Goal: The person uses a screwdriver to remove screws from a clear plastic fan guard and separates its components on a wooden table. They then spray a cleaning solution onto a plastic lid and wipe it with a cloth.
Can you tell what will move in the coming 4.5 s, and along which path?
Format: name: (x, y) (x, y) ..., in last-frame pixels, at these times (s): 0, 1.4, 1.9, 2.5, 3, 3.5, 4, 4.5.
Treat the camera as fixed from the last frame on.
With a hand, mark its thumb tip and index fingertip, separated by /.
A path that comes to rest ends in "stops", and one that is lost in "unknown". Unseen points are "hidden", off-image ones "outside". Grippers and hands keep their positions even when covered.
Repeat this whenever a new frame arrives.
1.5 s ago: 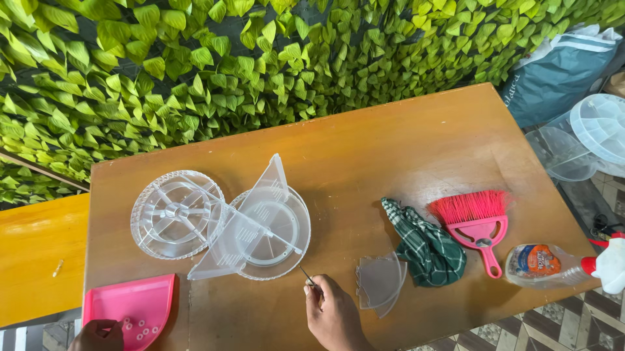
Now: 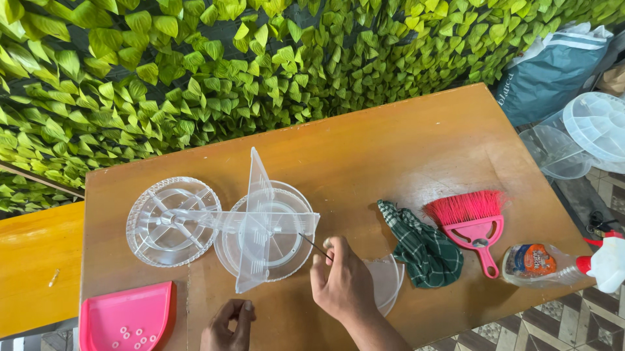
clear plastic divider stand with round base: (256, 226) (259, 224) (261, 219) (257, 216) (249, 211) (252, 215) (249, 216) (246, 218)
yellow-handled screwdriver: (322, 252) hidden (331, 251) (344, 230) (294, 236) (287, 244) (287, 244) (284, 248)
left hand: (250, 306)/(251, 304) (276, 240)/(283, 235) (280, 230)/(282, 233) (269, 224)/(272, 229) (262, 227)/(266, 236) (264, 234)/(265, 239) (269, 234)/(268, 240) (274, 240)/(260, 243)
right hand: (317, 257)/(328, 246) (292, 256)/(298, 254) (337, 259)/(341, 256) (340, 239)/(347, 239) (290, 243)/(299, 241) (290, 251)/(297, 248) stops

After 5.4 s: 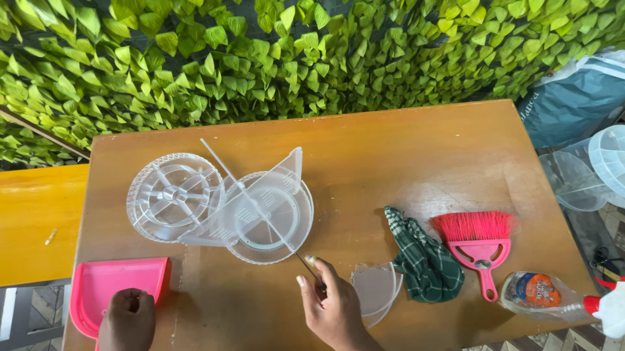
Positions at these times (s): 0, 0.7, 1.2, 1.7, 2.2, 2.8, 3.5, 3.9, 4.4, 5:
yellow-handled screwdriver: (314, 277) (332, 269) (327, 208) (395, 272) (387, 296) (332, 318) (317, 331) (317, 331) (321, 321) (323, 318)
clear quarter-circle plastic tray: hidden hidden (297, 205) (369, 278) (373, 289) stops
left hand: (146, 291)/(139, 294) (131, 289)/(123, 282) (249, 282)/(242, 253) (249, 286)/(247, 260) (272, 302)/(269, 267) (238, 290)/(228, 263) (242, 295)/(238, 271) (247, 296)/(247, 271) (275, 299)/(276, 278) (278, 260)/(283, 245)
right hand: (302, 280)/(312, 261) (321, 273)/(321, 276) (307, 215)/(308, 218) (377, 282)/(394, 262) (377, 297)/(400, 286) (327, 326)/(336, 316) (317, 334)/(325, 323) (316, 334)/(324, 321) (315, 332)/(326, 315) (325, 323)/(328, 318)

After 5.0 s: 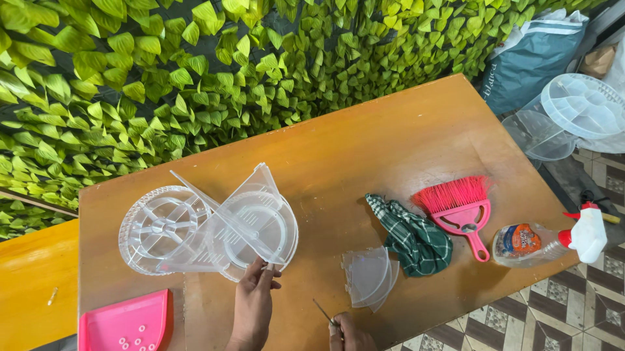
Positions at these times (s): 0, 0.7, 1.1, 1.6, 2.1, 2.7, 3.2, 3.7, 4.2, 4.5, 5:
yellow-handled screwdriver: (330, 319) (281, 250) (277, 250) (276, 251) (275, 251) (277, 253) (281, 249) (297, 268) (277, 272) (263, 264) (263, 249)
left hand: (271, 269)/(274, 255) (267, 263)/(276, 255) (268, 260)/(275, 257) (271, 254)/(277, 260) (270, 257)/(271, 259) (245, 294)/(243, 293) unknown
right hand: (332, 323)/(334, 317) (286, 260)/(289, 256) (284, 260)/(288, 256) (282, 263)/(285, 258) (281, 264)/(285, 258) (279, 263)/(283, 257) (280, 259)/(285, 255) (298, 276)/(299, 268) (288, 298)/(288, 280) (270, 286)/(271, 274) (272, 278)/(273, 270)

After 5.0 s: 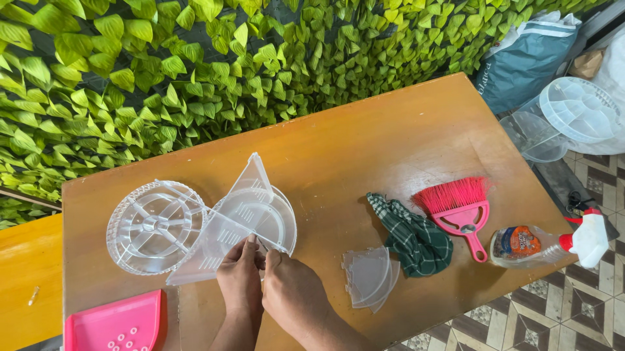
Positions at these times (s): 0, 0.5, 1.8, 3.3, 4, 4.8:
yellow-handled screwdriver: (264, 248) (261, 245) (253, 237) (255, 239) (257, 246) (313, 298)
left hand: (252, 238)/(258, 240) (248, 236)/(252, 238) (251, 240)/(253, 233) (253, 238)/(251, 229) (253, 237)/(257, 236) (219, 292)/(219, 294)
right hand: (273, 277)/(275, 269) (269, 272)/(272, 261) (254, 254)/(260, 254) (267, 265)/(267, 249) (267, 275)/(265, 255) (319, 312)/(321, 299)

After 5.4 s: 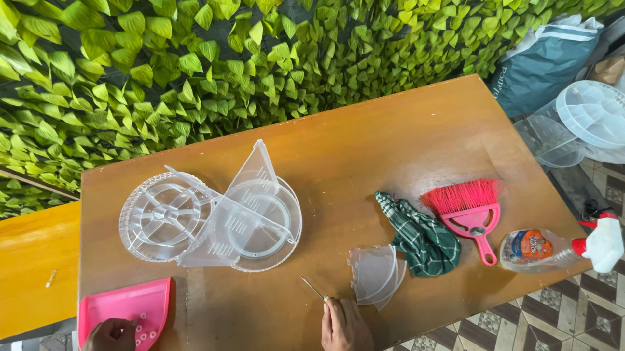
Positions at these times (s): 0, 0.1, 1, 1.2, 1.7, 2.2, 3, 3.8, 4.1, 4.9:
clear plastic divider stand with round base: (246, 214) (246, 214) (246, 214) (246, 214) (246, 214) (246, 214) (246, 214) (251, 213) (247, 217) (258, 238)
yellow-handled screwdriver: (319, 294) (324, 295) (415, 282) (421, 295) stops
clear quarter-circle plastic tray: hidden hidden hidden hidden (296, 204) (318, 198) (392, 258) (401, 268) stops
left hand: (139, 318)/(131, 321) (136, 321)/(133, 323) (186, 316)/(180, 301) (237, 295)/(218, 273) (255, 286)/(226, 263) (253, 287)/(223, 266) (254, 284)/(225, 263) (244, 278)/(229, 259) (249, 278)/(233, 262) (248, 316)/(236, 300)
right hand: (327, 304)/(329, 295) (330, 302)/(333, 295) (408, 281)/(416, 272) (414, 281)/(424, 271) (304, 207)/(311, 203) (320, 205)/(331, 193) (378, 270)/(394, 248) (303, 253)/(310, 229) (302, 258)/(311, 225) (317, 300)/(322, 264)

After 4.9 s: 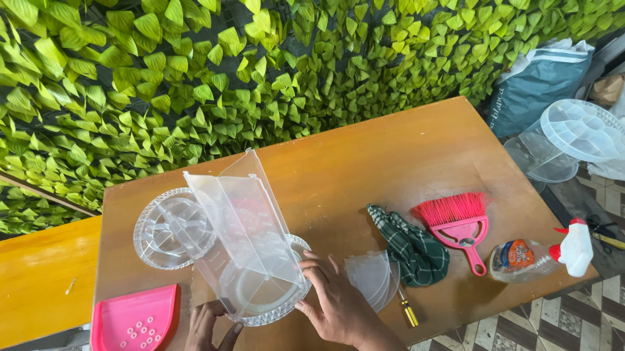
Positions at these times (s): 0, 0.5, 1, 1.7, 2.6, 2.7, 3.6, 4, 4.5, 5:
clear plastic divider stand with round base: (248, 248) (250, 222) (252, 219) (255, 217) (259, 215) (257, 214) (250, 204) stops
yellow-handled screwdriver: (406, 306) (406, 306) (406, 306) (406, 306) (382, 333) (327, 312) (299, 275) (296, 273) (297, 272) (292, 268)
left hand: (239, 325)/(228, 308) (229, 292)/(224, 282) (222, 269)/(222, 264) (234, 278)/(216, 260) (251, 275)/(235, 270) (252, 270)/(236, 265) (249, 259)/(234, 251) stops
right hand: (298, 305)/(304, 272) (293, 269)/(306, 246) (283, 238)/(299, 226) (445, 304)/(451, 299) (372, 327)/(371, 318) (333, 319)/(334, 318) (302, 284)/(306, 288) (301, 277)/(297, 299) (296, 280)/(305, 294) (297, 277)/(304, 293)

